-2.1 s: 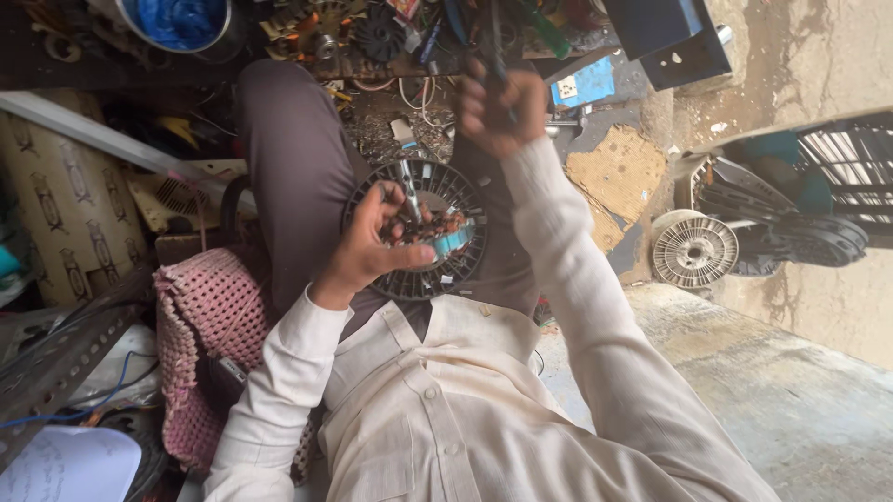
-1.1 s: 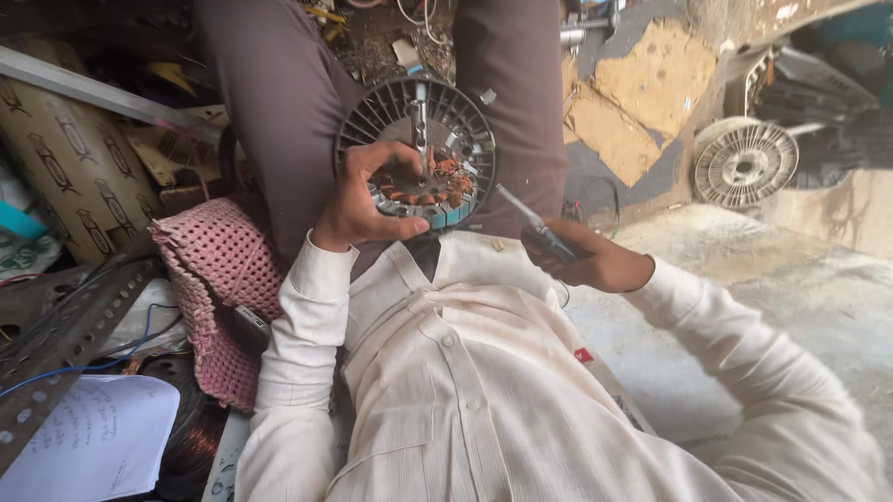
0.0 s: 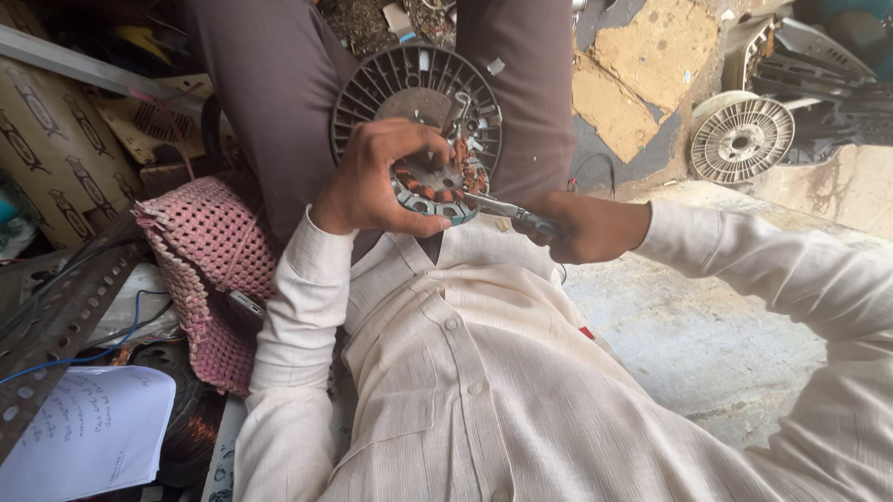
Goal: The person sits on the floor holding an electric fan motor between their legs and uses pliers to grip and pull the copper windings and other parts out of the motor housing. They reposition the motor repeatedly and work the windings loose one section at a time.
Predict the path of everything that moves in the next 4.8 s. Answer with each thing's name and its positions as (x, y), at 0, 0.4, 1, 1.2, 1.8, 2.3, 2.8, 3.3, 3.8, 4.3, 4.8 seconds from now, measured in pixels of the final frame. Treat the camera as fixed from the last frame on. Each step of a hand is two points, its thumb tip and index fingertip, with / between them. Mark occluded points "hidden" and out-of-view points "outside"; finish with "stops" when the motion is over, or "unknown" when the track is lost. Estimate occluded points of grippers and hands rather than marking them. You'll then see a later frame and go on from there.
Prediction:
fan motor stator with copper windings and teal rim: (438, 184) (445, 182) (440, 127) (440, 123) (441, 125) (439, 123) stops
long-nose pliers with dark handles: (519, 215) (518, 204) (538, 164) (523, 170) (513, 171) (510, 185) (518, 225) outside outside (510, 172) (487, 165)
left hand: (446, 217)/(439, 162) (461, 207)/(445, 157) (441, 119)/(424, 112) (442, 110)/(427, 109) (450, 105)/(442, 102) (449, 91)/(440, 94) (449, 75)/(450, 90) (439, 72)/(437, 71) (455, 104)/(442, 84) (428, 96)/(429, 84) (418, 105)/(419, 93)
right hand: (557, 251)/(538, 241) (549, 214)/(541, 197) (571, 205)/(550, 175) (560, 205)/(535, 181) (545, 215)/(517, 205) (527, 230)/(493, 208) (537, 253)/(513, 232) outside outside (539, 218)/(495, 194) (513, 216)/(481, 195)

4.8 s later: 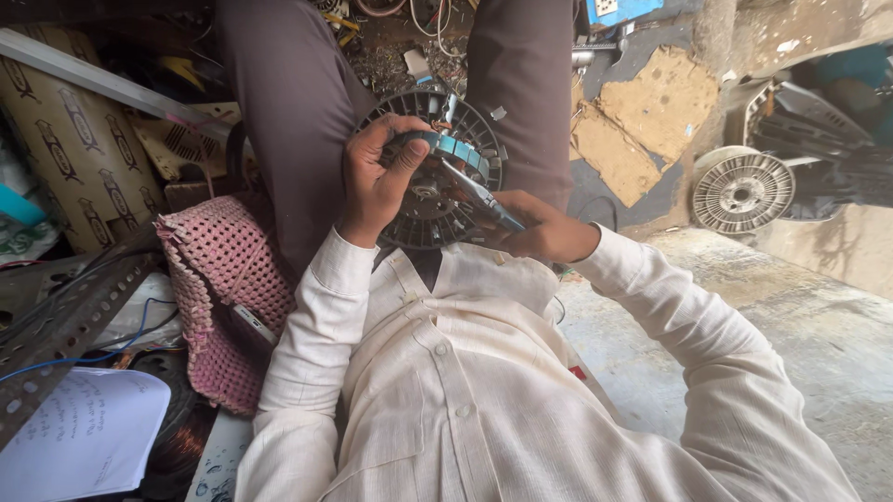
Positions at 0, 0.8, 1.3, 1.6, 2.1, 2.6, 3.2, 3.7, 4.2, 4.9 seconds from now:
long-nose pliers with dark handles: (488, 202) (491, 223) (542, 66) outside (551, 199) (496, 219) (508, 214) (509, 203) (484, 199) (488, 197)
left hand: (425, 144)/(428, 133) (428, 146)/(424, 132) (425, 133)/(424, 121) (411, 130)/(418, 119) (459, 141)/(455, 127) (398, 129)/(402, 114) (425, 159)/(410, 120) (447, 161)/(435, 138) (452, 175)/(420, 154) (471, 186)/(442, 135)
right hand: (512, 252)/(482, 230) (510, 255)/(478, 229) (541, 85)/(511, 71) outside (565, 234)/(546, 217) (518, 269)/(505, 243) (544, 260)/(515, 239) (554, 252)/(515, 231) (519, 252)/(499, 228) (504, 248)/(489, 226)

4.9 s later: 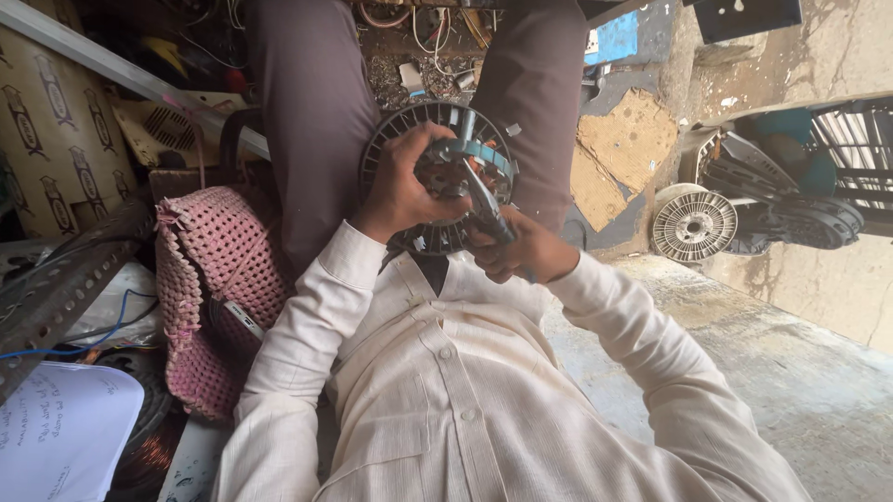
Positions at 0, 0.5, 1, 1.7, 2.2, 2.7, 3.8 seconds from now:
fan motor stator with copper windings and teal rim: (462, 160) (474, 162) (469, 165) (473, 181) (466, 150) (452, 151) (452, 146)
long-nose pliers with dark handles: (487, 209) (507, 205) (512, 212) (504, 216) (493, 189) (583, 71) (492, 205)
left hand: (477, 197)/(453, 146) (488, 186)/(462, 141) (487, 191)/(458, 145) (488, 199)/(460, 161) (471, 133)/(458, 127) (433, 117)/(436, 118) (455, 160)/(432, 157)
right hand: (500, 259)/(486, 237) (507, 237)/(508, 221) (531, 255)/(513, 231) (515, 239)/(512, 231) (496, 228)/(500, 221) (554, 124)/(549, 115) (507, 253)/(500, 230)

